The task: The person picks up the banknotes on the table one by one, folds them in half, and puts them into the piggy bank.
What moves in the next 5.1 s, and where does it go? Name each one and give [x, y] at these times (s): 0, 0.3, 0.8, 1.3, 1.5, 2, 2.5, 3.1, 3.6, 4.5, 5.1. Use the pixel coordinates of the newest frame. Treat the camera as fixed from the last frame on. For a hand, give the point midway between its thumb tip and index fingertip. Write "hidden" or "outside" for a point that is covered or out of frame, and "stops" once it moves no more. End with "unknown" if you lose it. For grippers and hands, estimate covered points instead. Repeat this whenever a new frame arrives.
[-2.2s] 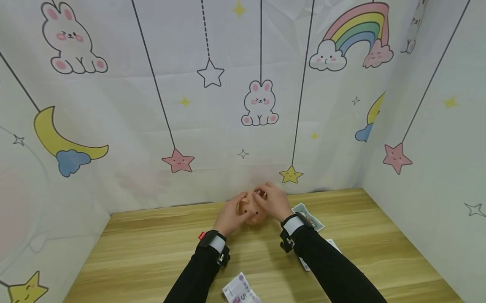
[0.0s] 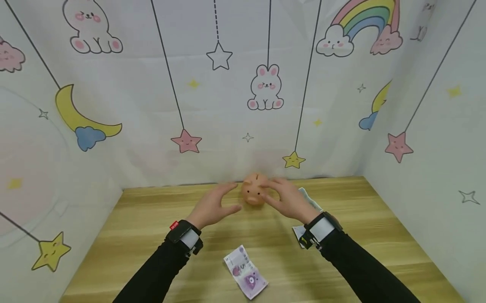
purple toy banknote: [246, 272] [246, 272] [246, 272] [246, 272] [247, 273] [246, 257] [250, 233] [247, 217] [251, 214] [255, 208] [255, 208]
left hand: [235, 195] [233, 216] [236, 242] [236, 251] [236, 252] [236, 239] [232, 220] [228, 211] [234, 211] [247, 208] [247, 205]
right hand: [256, 190] [257, 202] [258, 224] [260, 239] [261, 241] [263, 240] [262, 232] [261, 214] [260, 210] [255, 204] [255, 203]

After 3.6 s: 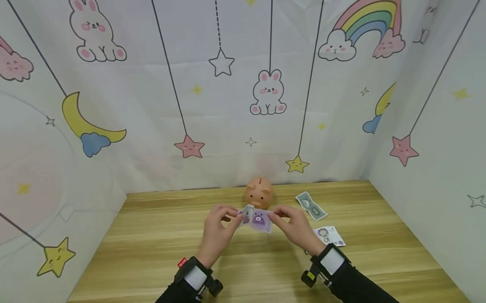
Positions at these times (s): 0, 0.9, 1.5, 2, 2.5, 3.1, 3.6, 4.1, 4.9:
purple toy banknote: [254, 218] [258, 212] [259, 211] [256, 206] [255, 206] [257, 205] [260, 201] stops
left hand: [237, 216] [250, 212] [250, 209] [237, 203] [233, 201] [237, 207] [247, 209] [253, 210] [255, 207]
right hand: [263, 215] [259, 209] [258, 207] [266, 203] [268, 202] [270, 201] [267, 200] [261, 201] [257, 202]

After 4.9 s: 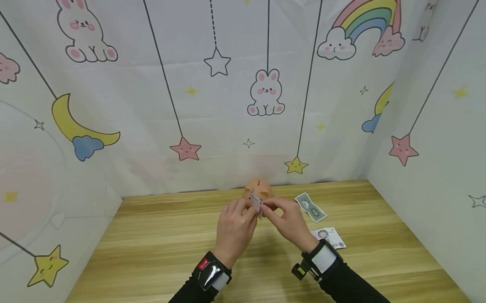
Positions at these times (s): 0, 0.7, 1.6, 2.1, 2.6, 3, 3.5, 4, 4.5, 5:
purple toy banknote: [256, 203] [256, 203] [257, 211] [255, 210] [255, 208] [254, 209] [255, 211] [254, 213] [256, 209] [257, 208]
left hand: [253, 210] [254, 210] [245, 205] [244, 205] [244, 203] [242, 201] [243, 202] [242, 203] [242, 207] [241, 211]

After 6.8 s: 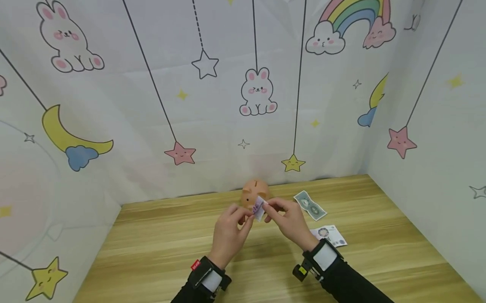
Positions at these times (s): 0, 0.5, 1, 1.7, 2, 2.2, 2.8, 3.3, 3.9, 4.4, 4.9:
purple toy banknote: [259, 208] [259, 207] [258, 208] [257, 211] [255, 216] [253, 217] [254, 219] [255, 218] [256, 217] stops
left hand: [249, 216] [249, 216] [249, 216] [246, 209] [247, 206] [247, 207] [247, 209] [247, 212] [247, 217] stops

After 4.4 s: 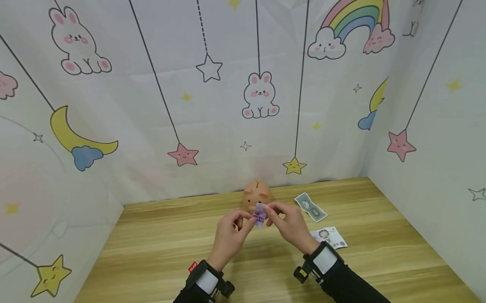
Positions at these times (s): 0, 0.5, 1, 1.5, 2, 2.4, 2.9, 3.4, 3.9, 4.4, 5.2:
right hand: [259, 209] [260, 209] [258, 210] [255, 210] [253, 211] [249, 212] [248, 214] [253, 211] stops

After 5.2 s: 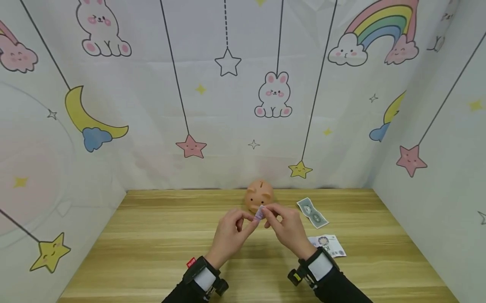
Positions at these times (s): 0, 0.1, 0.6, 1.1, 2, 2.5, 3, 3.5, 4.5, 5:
purple toy banknote: [260, 214] [260, 214] [260, 214] [260, 215] [258, 216] [259, 215] [263, 194] [262, 178] [262, 181] hidden
left hand: [252, 221] [251, 222] [251, 223] [252, 223] [251, 223] [251, 222] [248, 206] [250, 191] stops
right hand: [257, 210] [257, 210] [258, 209] [258, 210] [257, 211] [258, 211] [260, 187] [259, 172] [261, 173] [259, 176]

